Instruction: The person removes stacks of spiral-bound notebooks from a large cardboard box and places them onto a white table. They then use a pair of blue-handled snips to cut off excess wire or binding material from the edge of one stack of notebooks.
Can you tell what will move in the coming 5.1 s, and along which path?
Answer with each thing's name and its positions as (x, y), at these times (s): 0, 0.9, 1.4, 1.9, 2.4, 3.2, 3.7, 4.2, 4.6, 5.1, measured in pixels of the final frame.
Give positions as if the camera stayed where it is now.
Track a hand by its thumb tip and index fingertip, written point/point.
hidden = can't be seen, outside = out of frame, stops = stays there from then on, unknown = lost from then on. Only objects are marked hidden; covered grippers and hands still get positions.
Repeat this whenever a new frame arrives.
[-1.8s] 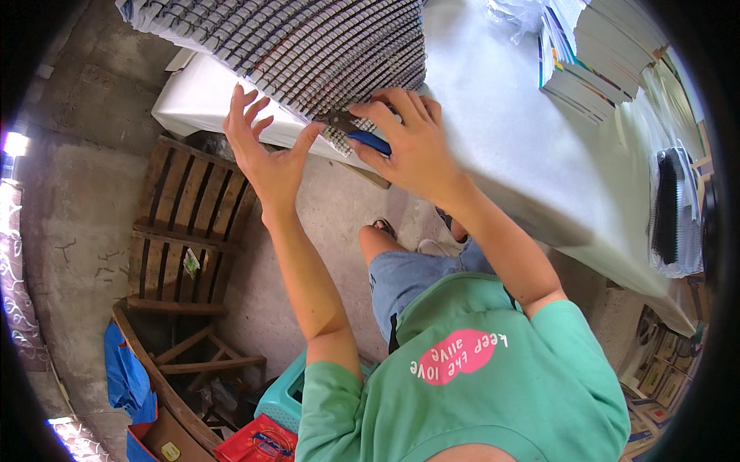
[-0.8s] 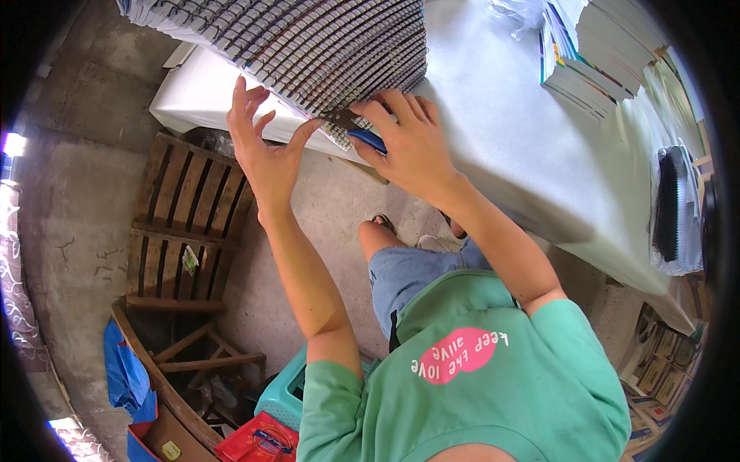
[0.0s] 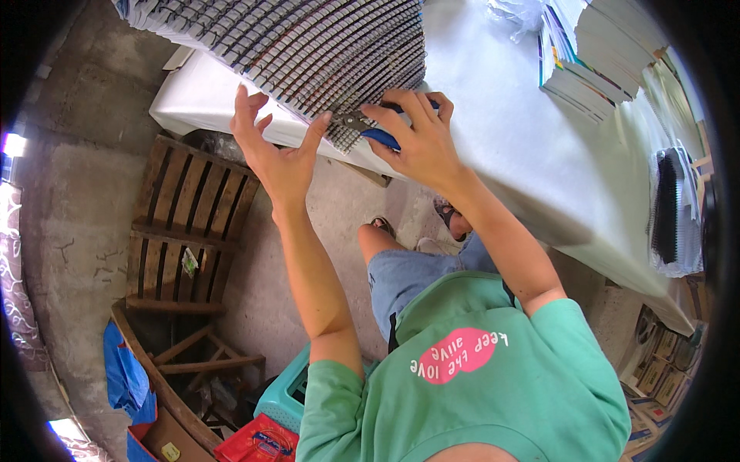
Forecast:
blue-handled snips: (375, 128) (364, 109) (360, 133) (369, 134) (360, 139) (367, 141) (369, 169) (362, 150) (369, 151) (367, 144)
left hand: (327, 116)/(240, 88) (301, 131)/(240, 107) (329, 137)/(253, 100) (328, 133)/(260, 97) (327, 134)/(260, 99) (330, 137)/(262, 96) (329, 139)/(264, 97) (327, 140)/(266, 96) (329, 145)/(267, 99) (336, 146)/(272, 102)
right hand: (371, 142)/(365, 113) (365, 125)/(350, 116) (351, 144)/(349, 124) (367, 143)/(364, 117) (359, 148)/(358, 126) (360, 153)/(365, 127) (356, 160)/(360, 139) (358, 161)/(359, 142) (365, 159)/(368, 135) (369, 154)/(365, 137)

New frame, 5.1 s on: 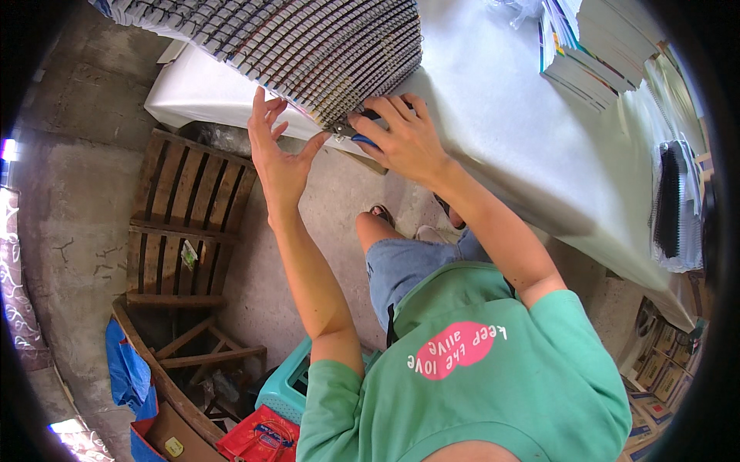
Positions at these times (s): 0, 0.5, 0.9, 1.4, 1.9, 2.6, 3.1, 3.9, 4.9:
blue-handled snips: (361, 131) (379, 135) (363, 130) (367, 127) (379, 134) (361, 124) (362, 139) (361, 143) (370, 171)
left hand: (329, 133)/(261, 91) (315, 120)/(258, 106) (320, 135)/(266, 111) (336, 133)/(267, 106) (305, 123)/(263, 115) (287, 134)/(257, 122) (329, 144)/(283, 116) (331, 136)/(285, 111) (334, 141)/(290, 109)
right hand: (364, 141)/(358, 123) (377, 145)/(371, 117) (365, 141)/(354, 120) (366, 135)/(357, 113) (378, 143)/(370, 118) (363, 136)/(354, 121) (355, 154)/(360, 132) (358, 149)/(365, 129) (350, 160)/(356, 147)

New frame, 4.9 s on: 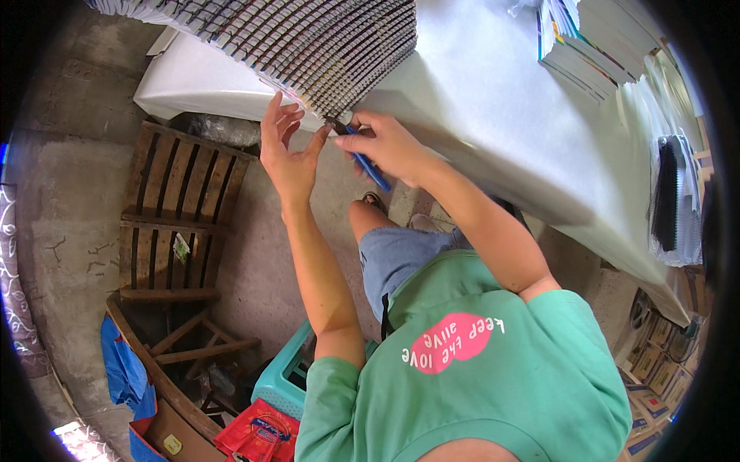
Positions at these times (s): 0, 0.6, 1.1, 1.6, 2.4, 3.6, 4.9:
blue-handled snips: (363, 158) (351, 137) (362, 137) (357, 136) (361, 137) (360, 138) (513, 73)
left hand: (325, 127)/(279, 94) (326, 129)/(281, 95) (332, 129)/(284, 98) (333, 132)/(285, 100) (326, 127)/(290, 104) (332, 126)/(291, 103) (242, 99)/(235, 94)
right hand: (342, 147)/(348, 133) (352, 144)/(357, 124) (367, 145)/(367, 122) (346, 144)/(358, 137) (367, 134)/(362, 120) (362, 132)/(360, 118) (475, 87)/(493, 57)

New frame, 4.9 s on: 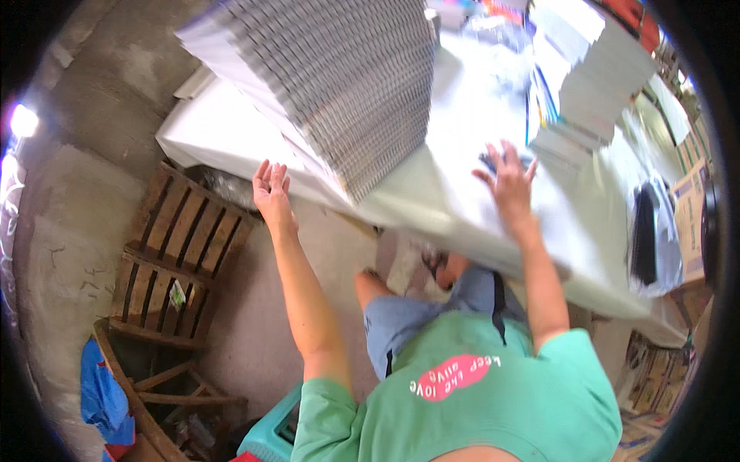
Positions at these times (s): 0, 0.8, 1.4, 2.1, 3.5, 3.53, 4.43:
blue-handled snips: (504, 164) (487, 152) stops
tall stack of spiral-bound notebooks with purple top cover: (335, 83) (346, 74) (346, 67) (408, 75) (374, 101) (372, 101) (346, 80)
left hand: (276, 166)/(268, 159) (310, 129)/(320, 135) (310, 165)/(329, 176) (417, 209)/(373, 217) (378, 217)/(364, 215) (378, 218)/(363, 215) (233, 125)/(244, 93)
right hand: (473, 173)/(490, 145) (410, 114)/(393, 120) (389, 84)/(377, 95) (477, 83)/(463, 89) (423, 43)/(404, 52) (423, 44)/(403, 53) outside/(391, 5)

